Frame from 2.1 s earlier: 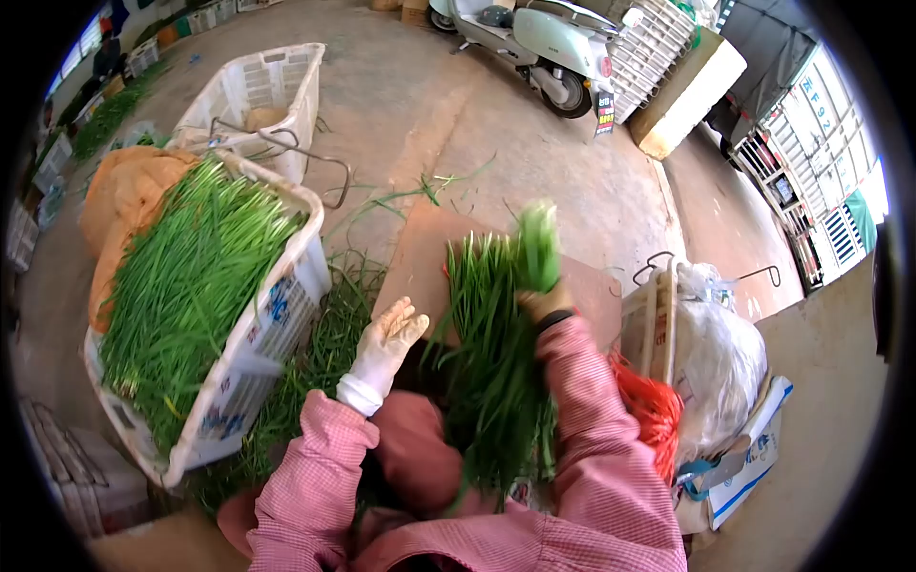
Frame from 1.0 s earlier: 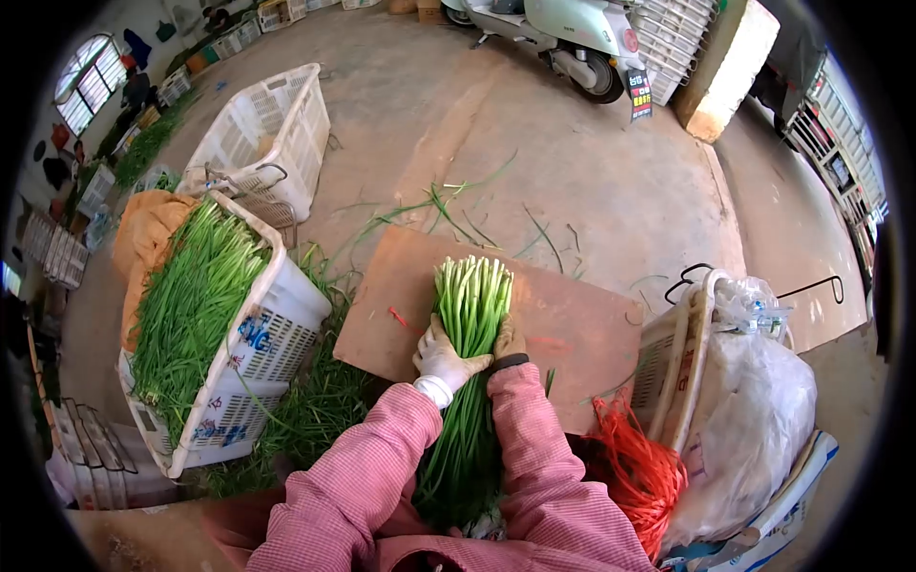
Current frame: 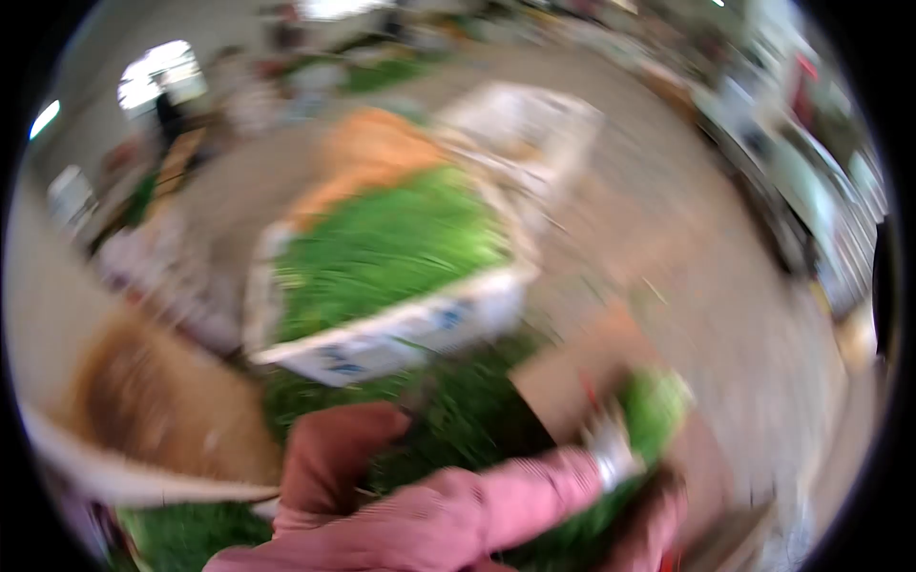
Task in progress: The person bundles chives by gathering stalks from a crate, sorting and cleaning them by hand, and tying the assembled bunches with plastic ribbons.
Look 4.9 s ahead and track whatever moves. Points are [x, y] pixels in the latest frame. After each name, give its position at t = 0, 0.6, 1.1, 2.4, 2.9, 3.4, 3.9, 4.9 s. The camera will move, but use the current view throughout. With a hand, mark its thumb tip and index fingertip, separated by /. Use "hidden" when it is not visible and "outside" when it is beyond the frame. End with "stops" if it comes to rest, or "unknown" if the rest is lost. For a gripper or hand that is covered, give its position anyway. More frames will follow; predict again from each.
bunch of green chives: [637, 443] [629, 475] [629, 475] [629, 475] [629, 475] [629, 475] [607, 501] [606, 470]
red plastic ribbon: [588, 389] [709, 450] [701, 438] [702, 444] [696, 454] [675, 456] [620, 428] [617, 467]
left hand: [634, 451]/[609, 395] [629, 405]/[608, 406] [597, 399]/[574, 380] [602, 406]/[601, 408] [598, 414]/[597, 406] [598, 419]/[593, 418] [598, 425]/[595, 423] [613, 443]/[618, 443]
right hand: [618, 438]/[643, 412] [681, 447]/[677, 442] [682, 445]/[678, 443] [676, 463]/[674, 457] [676, 460]/[671, 455] [655, 467]/[653, 459] [612, 437]/[612, 435] [595, 465]/[619, 439]

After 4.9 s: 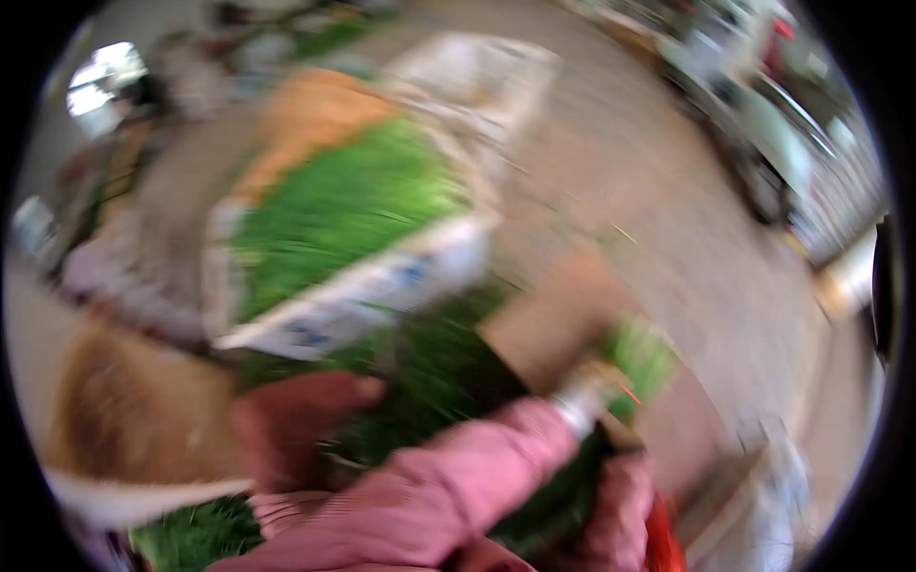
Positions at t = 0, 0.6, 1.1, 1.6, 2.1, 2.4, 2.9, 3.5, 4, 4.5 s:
bunch of green chives: [615, 408] [645, 410] [653, 407] [648, 452] [628, 499] [668, 532] [671, 517] [672, 446] [652, 430] [662, 432]
red plastic ribbon: [630, 396] hidden hidden [655, 443] [651, 443] [687, 459] [651, 466] [634, 397] [607, 409] [600, 436]
left hand: [617, 384]/[621, 384] [517, 405]/[510, 388] [539, 413]/[520, 382] [647, 448]/[621, 406] [638, 443]/[642, 444] [663, 476]/[691, 484] [653, 480]/[678, 488] [658, 438]/[684, 437] [584, 426]/[624, 345] [578, 424]/[599, 387]
right hand: [603, 407]/[622, 380] [616, 391]/[627, 377] [635, 388]/[638, 378] [651, 432]/[647, 423] [662, 440]/[657, 437] [689, 457]/[688, 455] [669, 456]/[674, 450] [641, 389]/[643, 389] [592, 438]/[597, 427] [591, 459]/[579, 465]

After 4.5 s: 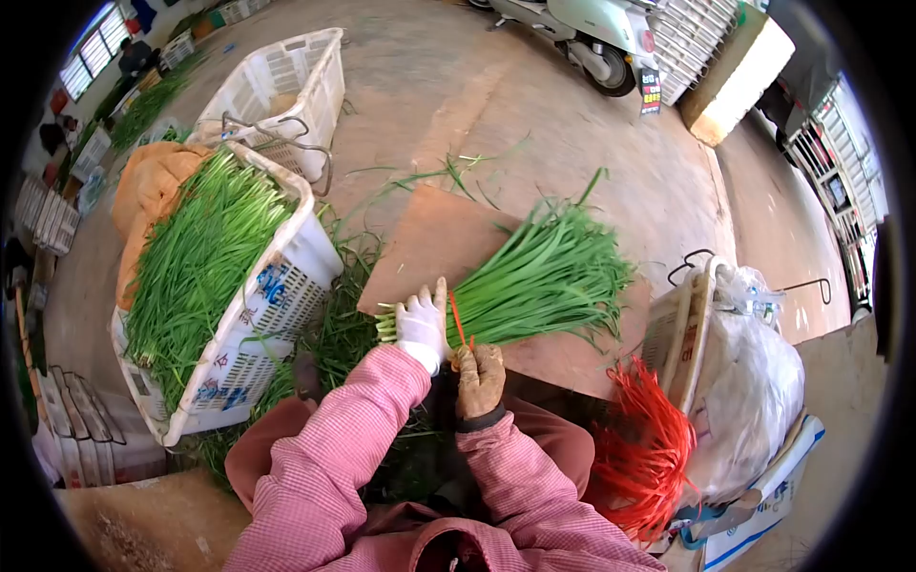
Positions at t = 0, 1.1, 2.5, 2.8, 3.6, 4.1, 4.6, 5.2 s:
bunch of green chives: [515, 286] [542, 271] [423, 381] [359, 458] [332, 504] [306, 492] [232, 562] [193, 487]
red plastic ribbon: [458, 323] [446, 264] [394, 441] [353, 520] [346, 566] [296, 518] [155, 544] [85, 473]
left hand: [442, 326]/[439, 282] [457, 347]/[443, 298] [359, 449]/[397, 447] [327, 540]/[368, 505] outside/[362, 545] [262, 526]/[324, 525] outside/[171, 489] [113, 477]/[114, 454]
right hand: [463, 348]/[459, 360] [457, 281]/[457, 268] [552, 448]/[565, 413] [422, 421]/[427, 376] [469, 339]/[491, 315] [353, 522]/[304, 527] outside/[154, 523] [433, 451]/[441, 445]

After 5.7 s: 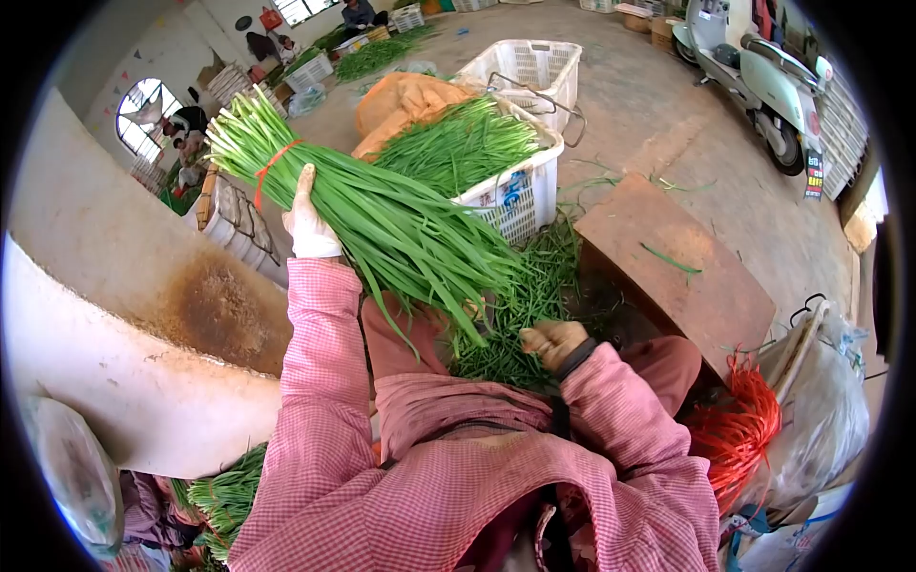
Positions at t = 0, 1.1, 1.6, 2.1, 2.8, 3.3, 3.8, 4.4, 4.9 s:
bunch of green chives: [375, 214] [405, 249] [433, 268] [430, 275] [444, 277] [445, 283] [447, 292] stops
red plastic ribbon: [269, 164] [292, 202] [299, 229] [302, 232] [315, 239] [317, 237] [321, 252] [328, 273] [328, 281]
left hand: [310, 169]/[316, 166] [323, 202]/[341, 194] [315, 237]/[336, 220] [318, 243]/[339, 226] [325, 251]/[345, 234] [328, 248]/[346, 232] [333, 262]/[354, 246] [338, 271]/[360, 255] [336, 277]/[356, 262]
right hand: [526, 334]/[530, 331] [522, 335]/[512, 335] [555, 380]/[548, 393] [544, 327]/[554, 329] [519, 418]/[505, 396] [596, 407]/[606, 391] [599, 299]/[584, 322] [657, 293]/[637, 304] [604, 256]/[591, 265]

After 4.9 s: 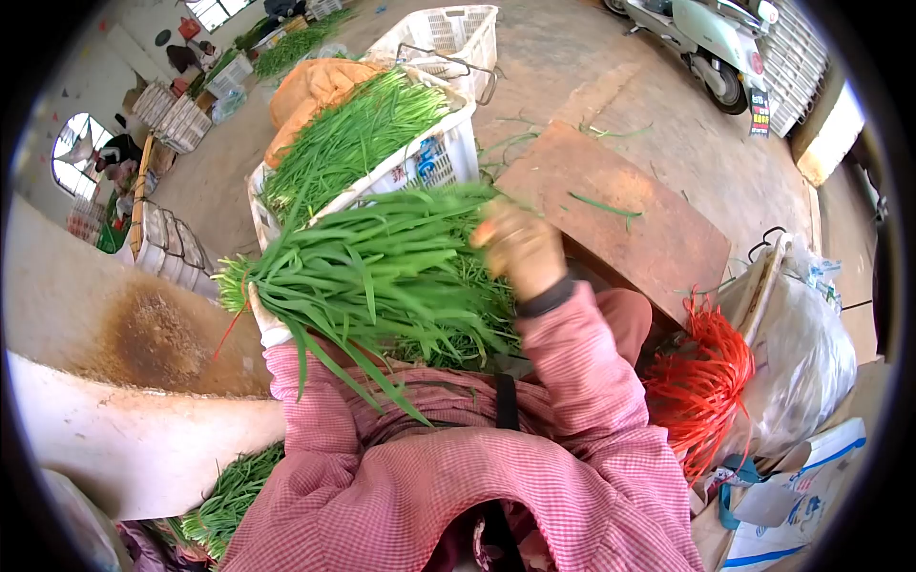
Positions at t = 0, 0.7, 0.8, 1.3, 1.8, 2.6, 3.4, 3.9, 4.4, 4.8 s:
bunch of green chives: [369, 272] [363, 260] [353, 262] [365, 273] [312, 280] [343, 371] [340, 367] [354, 361] [357, 347] [366, 346]
red plastic ribbon: [245, 289] [244, 298] [242, 295] [237, 295] [197, 275] [325, 357] [327, 359] [336, 361] [350, 354] [353, 357]
left hand: [251, 284]/[270, 264] [248, 286]/[266, 266] [249, 286]/[266, 264] [249, 284]/[268, 260] [228, 275]/[236, 255] [332, 400]/[321, 359] [332, 397]/[313, 359] [341, 399]/[311, 359] [355, 393]/[310, 354] [360, 393]/[311, 353]
right hand: [505, 214]/[493, 226] [508, 281]/[492, 293] [490, 300]/[482, 305] [431, 300]/[431, 277] [481, 301]/[494, 230] [388, 278]/[385, 264] [356, 321]/[360, 305] [387, 263]/[383, 254] [383, 280]/[381, 252] [410, 236]/[408, 236]

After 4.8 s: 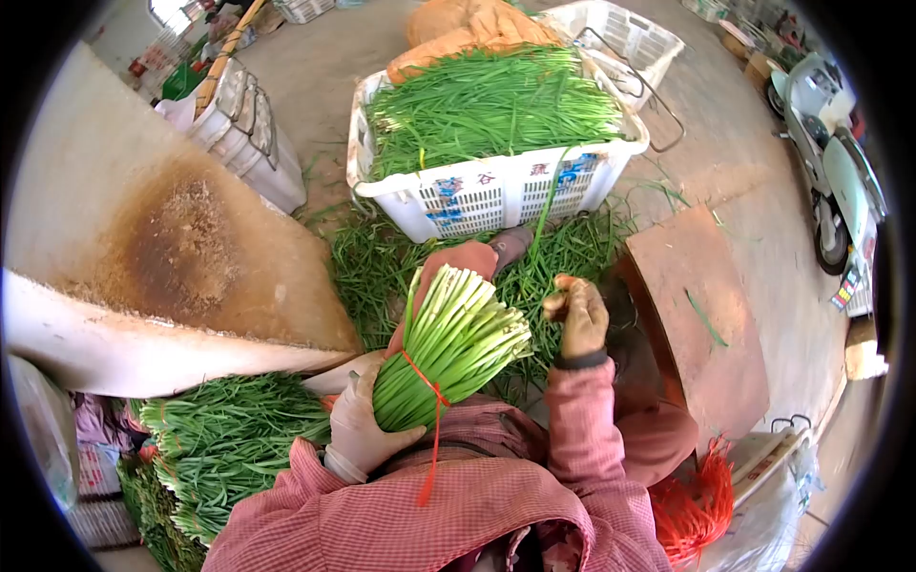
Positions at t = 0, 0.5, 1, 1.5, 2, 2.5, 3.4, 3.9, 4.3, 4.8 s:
bunch of green chives: [437, 357] [416, 396] [366, 452] [212, 549] [217, 479] hidden hidden hidden hidden hidden
red plastic ribbon: [431, 386] [459, 431] [358, 451] [161, 560] hidden hidden hidden hidden hidden hidden
red plastic ribbon: hidden hidden hidden hidden hidden hidden [758, 479] [701, 349] [705, 346] [711, 340]
left hand: [422, 425]/[382, 361] [425, 433]/[386, 374] [362, 506]/[303, 454] [198, 568]/outside [354, 477]/[335, 473] [320, 366]/[317, 339] [505, 350]/[520, 331] [464, 300]/[475, 278] [480, 250]/[482, 230] [416, 218]/[419, 190]
right hand: [558, 287]/[554, 282] [452, 326]/[448, 306] [376, 403]/[368, 394] [347, 436]/[341, 426] [382, 431]/[376, 414] [641, 499]/[650, 480] [796, 456]/[803, 444] [706, 370]/[715, 365] [685, 255]/[677, 228] [528, 192]/[524, 191]

